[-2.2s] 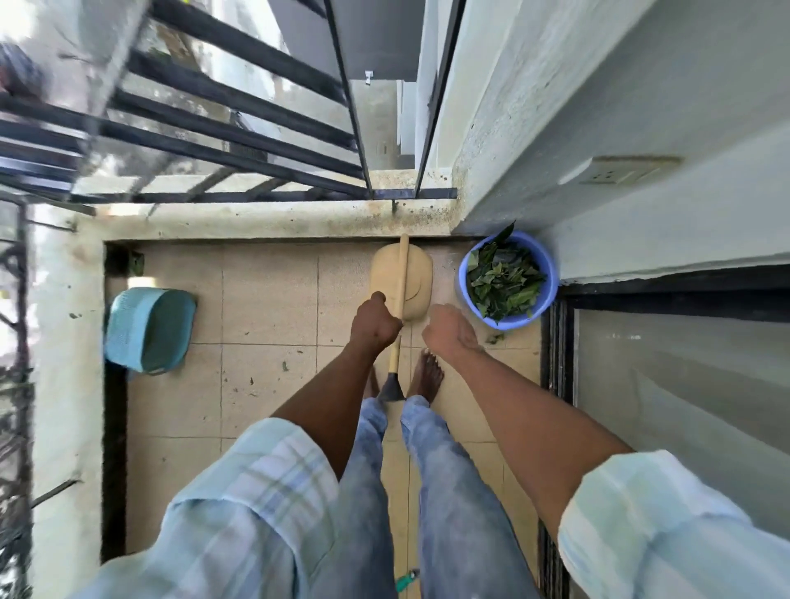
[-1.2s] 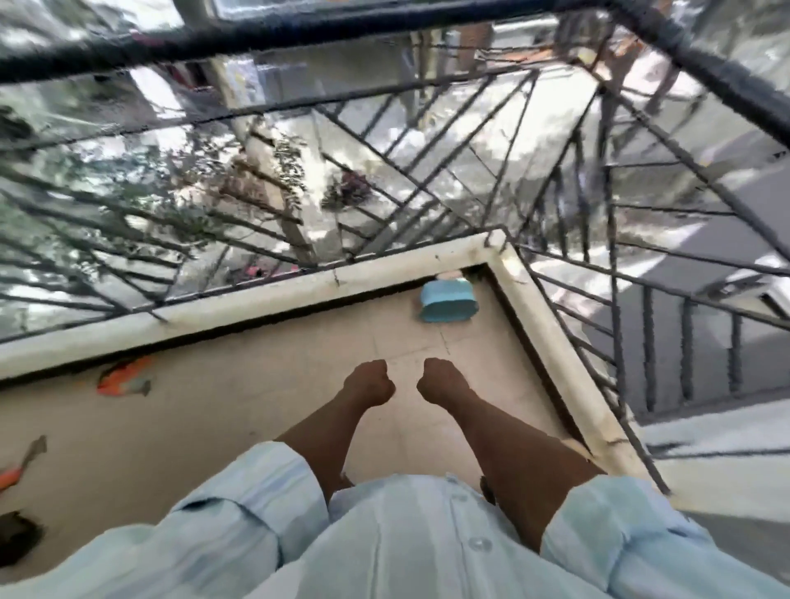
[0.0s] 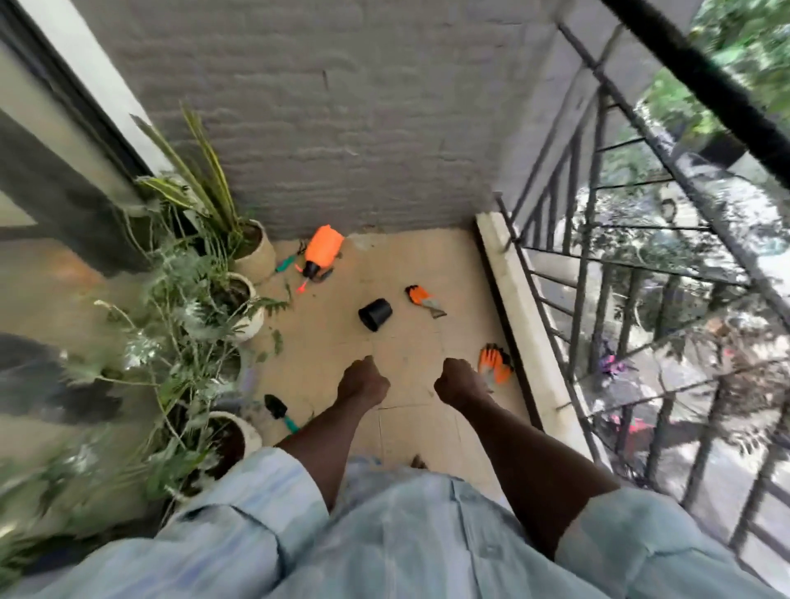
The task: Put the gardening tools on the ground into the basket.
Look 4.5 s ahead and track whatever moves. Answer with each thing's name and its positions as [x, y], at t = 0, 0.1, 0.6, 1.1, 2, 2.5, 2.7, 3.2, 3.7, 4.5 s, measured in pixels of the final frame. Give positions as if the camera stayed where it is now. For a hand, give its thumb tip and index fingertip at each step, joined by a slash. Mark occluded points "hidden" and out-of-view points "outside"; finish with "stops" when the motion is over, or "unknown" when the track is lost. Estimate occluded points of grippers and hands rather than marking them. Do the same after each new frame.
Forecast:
orange pump spray bottle: [321, 252] [321, 252] [321, 252] [321, 252] [321, 252] [318, 250] [317, 251] [332, 235] [364, 292] [401, 541]
left hand: [379, 379]/[367, 363] [375, 368]/[364, 352] [348, 251]/[335, 251] [321, 228]/[311, 236] [320, 281]/[314, 287] [327, 292]/[323, 297] [325, 275]/[322, 281] [347, 237]/[346, 248] [399, 322]/[400, 335] [476, 545]/[478, 552]
right hand: [448, 382]/[447, 378] [436, 364]/[434, 362] [410, 241]/[412, 240] [350, 201]/[348, 203] [329, 273]/[321, 274] [322, 274]/[323, 273] [323, 254]/[317, 258] [318, 223]/[321, 221] [352, 288]/[346, 284] [394, 579]/[375, 556]

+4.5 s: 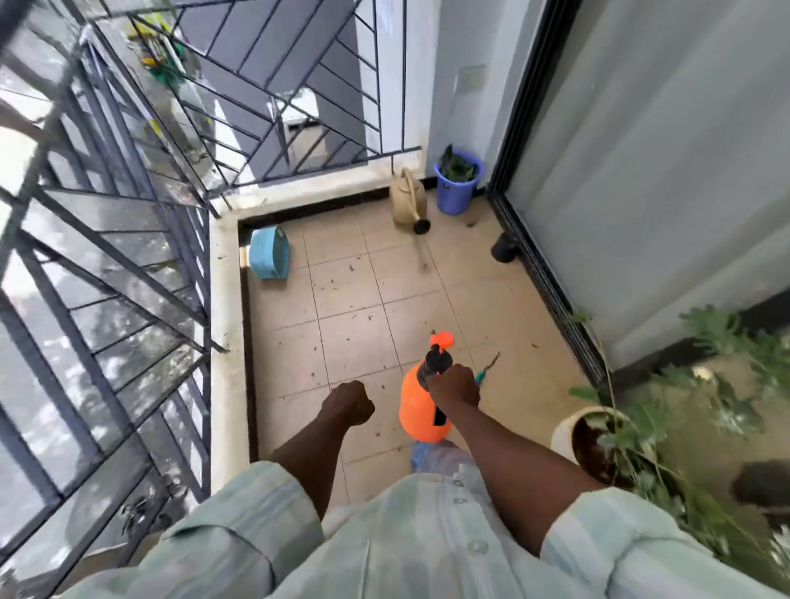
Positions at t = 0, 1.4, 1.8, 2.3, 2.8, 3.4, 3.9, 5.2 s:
orange pump spray bottle: [425, 398] [373, 177] [373, 188] [376, 198] stops
left hand: [359, 405]/[356, 401] [336, 156]/[334, 161] [348, 174]/[346, 179] [349, 192]/[347, 196] [351, 170]/[349, 175] [336, 116]/[331, 124] [297, 160]/[290, 170] [370, 478]/[381, 502]
right hand: [427, 371]/[443, 384] [371, 145]/[378, 150] [373, 169]/[378, 171] [371, 182]/[376, 183] [374, 168]/[378, 169] [350, 114]/[353, 117] [311, 138]/[307, 144] [295, 489]/[287, 502]

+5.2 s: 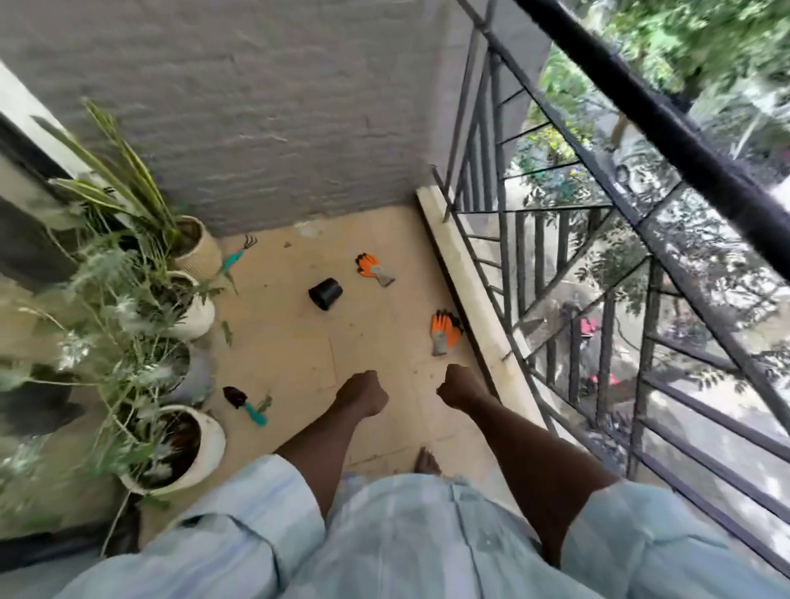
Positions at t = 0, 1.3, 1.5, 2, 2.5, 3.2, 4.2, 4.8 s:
left hand: [380, 393]/[372, 378] outside outside outside outside outside outside outside
right hand: [444, 387]/[450, 380] outside outside outside outside outside outside outside

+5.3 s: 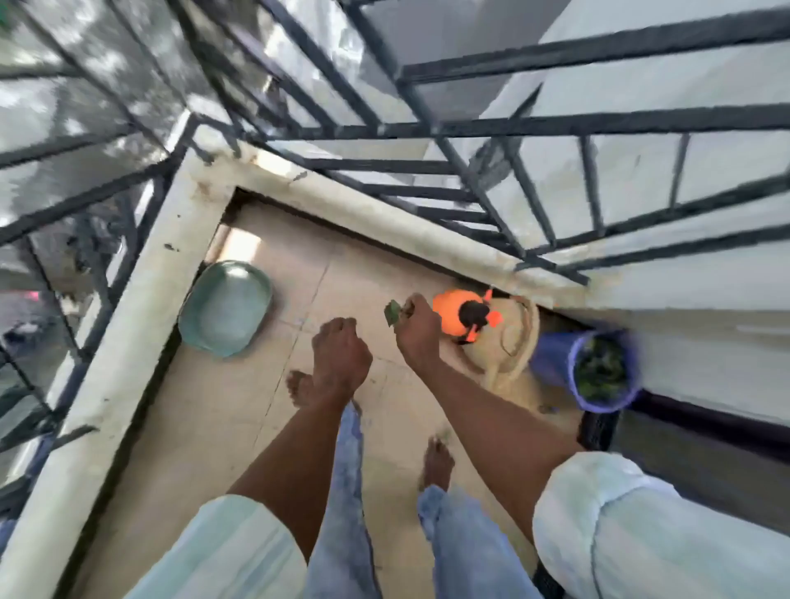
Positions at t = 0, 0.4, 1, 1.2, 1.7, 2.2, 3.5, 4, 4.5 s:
small green leaf: [394, 312] [602, 408] hidden hidden hidden hidden hidden hidden hidden
left hand: [356, 346]/[353, 326] [540, 421]/[535, 399] [642, 543]/[620, 509] outside/[571, 589] outside outside outside outside outside
right hand: [398, 308]/[404, 317] [629, 408]/[621, 410] [658, 534]/[660, 543] outside/[597, 581] outside outside outside outside outside

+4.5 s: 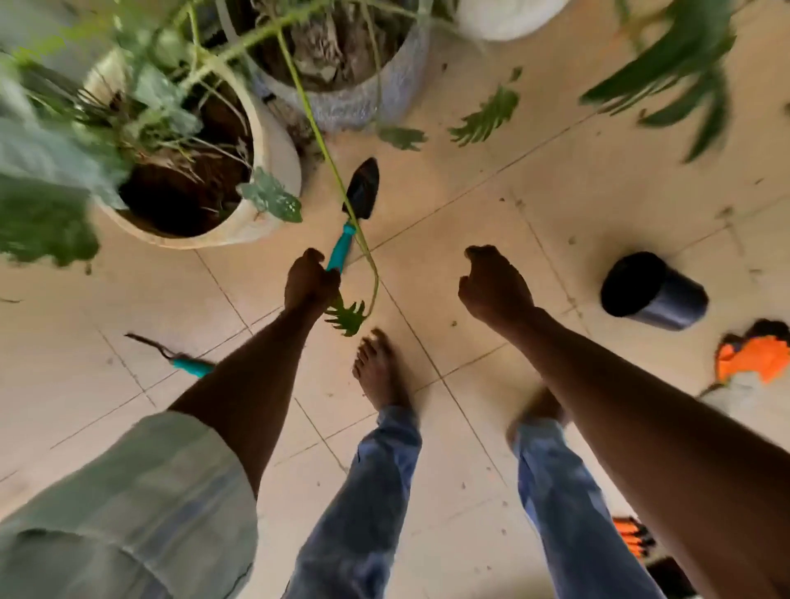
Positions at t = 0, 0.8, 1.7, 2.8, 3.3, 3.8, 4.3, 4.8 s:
teal-handled trowel: [353, 216] [303, 273] outside outside outside outside outside outside
left hand: [335, 267]/[319, 259] [304, 339]/[283, 330] unknown
right hand: [474, 277]/[471, 253] [463, 335]/[460, 304] unknown

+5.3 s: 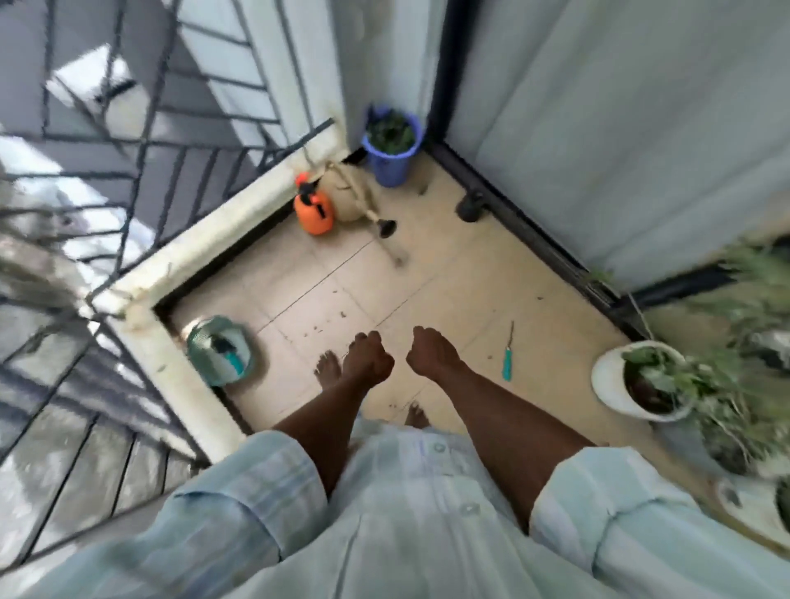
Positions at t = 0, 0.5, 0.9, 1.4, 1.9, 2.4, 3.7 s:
teal-handled thin weeder: [509, 354] [509, 354] [509, 354] [509, 354] [509, 354] [509, 354] [634, 440]
left hand: [378, 358]/[374, 345] [478, 342]/[478, 332] [493, 352]/[495, 343] [541, 352]/[541, 345] [538, 358]/[532, 355] [511, 363]/[514, 355] [624, 431]/[629, 439]
right hand: [414, 351]/[418, 335] [515, 380]/[524, 375] [516, 409]/[524, 409] [555, 396]/[556, 400] [552, 397]/[556, 398] [520, 390]/[528, 394] [612, 502]/[607, 501]

